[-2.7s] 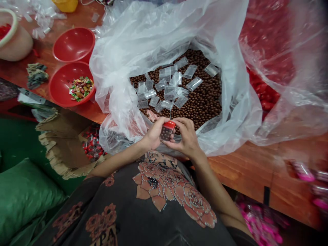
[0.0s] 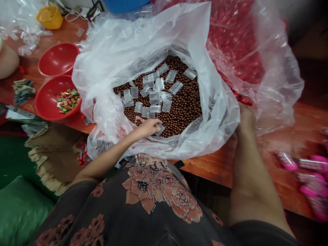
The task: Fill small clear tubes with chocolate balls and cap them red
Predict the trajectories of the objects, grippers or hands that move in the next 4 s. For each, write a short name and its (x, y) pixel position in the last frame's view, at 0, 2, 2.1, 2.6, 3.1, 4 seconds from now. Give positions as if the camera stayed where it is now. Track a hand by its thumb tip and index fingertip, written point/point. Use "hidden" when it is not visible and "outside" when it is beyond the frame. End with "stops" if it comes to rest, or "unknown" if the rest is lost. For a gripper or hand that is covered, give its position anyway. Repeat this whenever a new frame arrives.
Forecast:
small clear tube: (159, 129) (166, 121) (166, 121) (166, 125) (163, 129) (160, 138)
red plastic cap: hidden (241, 99) (249, 102) (208, 118) (165, 125) (158, 130)
left hand: (159, 130)/(163, 125) (166, 125)/(168, 116) (164, 126)/(167, 117) (163, 130)/(166, 120) (161, 133)/(165, 124) (155, 123)/(161, 123)
right hand: (235, 107)/(236, 103) (236, 103)/(236, 97) (245, 107)/(250, 95) (210, 121)/(205, 107) (166, 129)/(164, 119) (153, 143)/(154, 127)

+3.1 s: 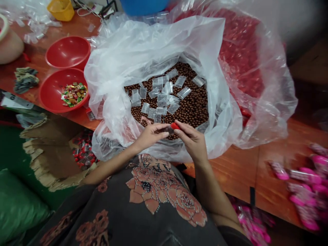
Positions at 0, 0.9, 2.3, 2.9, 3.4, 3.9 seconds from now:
small clear tube: (169, 131) (165, 139) (100, 124) (97, 119) (94, 114) (94, 114)
red plastic cap: (175, 126) (166, 132) (97, 116) hidden hidden hidden
left hand: (169, 134)/(173, 126) (164, 124)/(169, 124) (94, 117)/(102, 117) (107, 109)/(112, 103) unknown
right hand: (176, 131)/(174, 121) (160, 144)/(163, 128) unknown

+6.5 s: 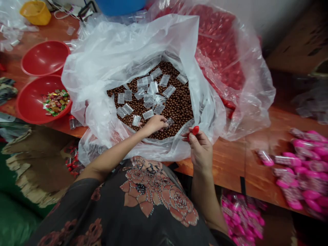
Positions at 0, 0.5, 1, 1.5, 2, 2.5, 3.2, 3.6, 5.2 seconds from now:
small clear tube: (169, 122) (174, 124) (173, 127) (163, 128) (164, 129) (164, 130) (162, 141) (156, 139) hidden
red plastic cap: (195, 131) (195, 134) (190, 120) (170, 124) (171, 125) (171, 126) (163, 133) (161, 133) hidden
left hand: (167, 126)/(169, 125) (172, 128)/(171, 123) (171, 131)/(174, 124) (162, 131)/(166, 125) (162, 133)/(166, 126) (161, 133)/(166, 126) (160, 124)/(167, 126) (151, 121)/(164, 123) unknown
right hand: (190, 134)/(190, 129) (193, 132)/(197, 132) (193, 123)/(196, 117) (173, 129)/(170, 123) (174, 132)/(174, 120) (174, 134)/(173, 123) (156, 144)/(161, 128) (168, 137)/(172, 130) unknown

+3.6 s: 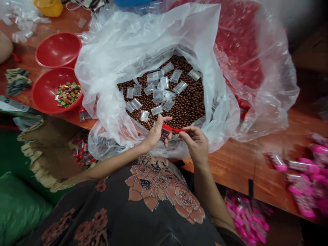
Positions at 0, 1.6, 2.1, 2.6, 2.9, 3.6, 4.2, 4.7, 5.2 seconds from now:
small clear tube: (165, 135) hidden (75, 119) stops
red plastic cap: (170, 128) hidden (74, 113) stops
small clear tube: hidden hidden (143, 116) (154, 115) (166, 121) (176, 116) (176, 115) (175, 117) (174, 120)
red plastic cap: hidden hidden hidden hidden hidden (253, 111) (269, 119) (264, 117) (187, 116)

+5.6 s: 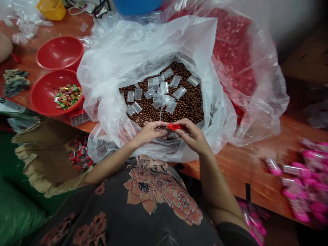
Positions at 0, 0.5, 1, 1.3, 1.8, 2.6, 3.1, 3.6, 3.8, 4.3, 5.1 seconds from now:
small clear tube: (167, 129) (167, 127) (169, 130) (168, 131) (164, 130) (162, 133) (165, 140) (166, 140) (165, 139) (163, 143) (159, 141)
red plastic cap: (174, 126) (175, 130) (183, 137) (185, 127) (172, 127) (171, 131) (168, 133) (169, 132) (168, 132) (164, 136) (163, 133)
left hand: (170, 133)/(172, 127) (164, 131)/(167, 124) (165, 133)/(168, 126) (164, 132)/(166, 126) (163, 134)/(164, 127) (164, 137)/(165, 130) (165, 131)/(167, 134) (165, 130)/(166, 134) (162, 126)/(168, 136) (161, 129)/(164, 136) (158, 125)/(166, 128)
right hand: (176, 130)/(173, 125) (178, 132)/(175, 127) (173, 134)/(176, 131) (177, 131)/(180, 117) (174, 135)/(171, 121) (167, 137)/(168, 125) (171, 137)/(170, 130) (166, 141)/(169, 129) (159, 144)/(168, 128) (158, 147)/(162, 132) (168, 139)/(170, 130)

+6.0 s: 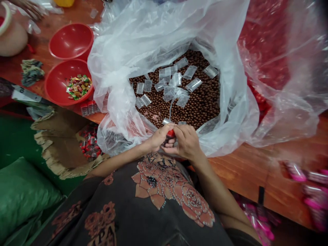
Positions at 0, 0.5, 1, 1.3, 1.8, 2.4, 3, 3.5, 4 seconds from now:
small clear tube: (170, 140) (166, 136) (167, 139) (166, 142) (94, 116) (94, 111) hidden hidden hidden
red plastic cap: (171, 133) (168, 127) (167, 131) (167, 134) (91, 109) (94, 106) hidden hidden hidden
small clear tube: (168, 122) (168, 122) (168, 122) (168, 122) (168, 122) (168, 122) (168, 122) (169, 125) (179, 116)
left hand: (173, 126)/(178, 131) (166, 126)/(170, 122) (173, 140)/(170, 119) (172, 143)/(170, 123) (104, 111)/(97, 105) (99, 110)/(95, 103) (76, 123)/(74, 120) (169, 124)/(173, 122) (179, 117)/(179, 115)
right hand: (164, 145)/(170, 131) (158, 142)/(165, 121) (161, 144)/(165, 127) (161, 145)/(166, 132) (158, 141)/(164, 120) (161, 142)/(159, 129) (181, 136)/(185, 126) unknown

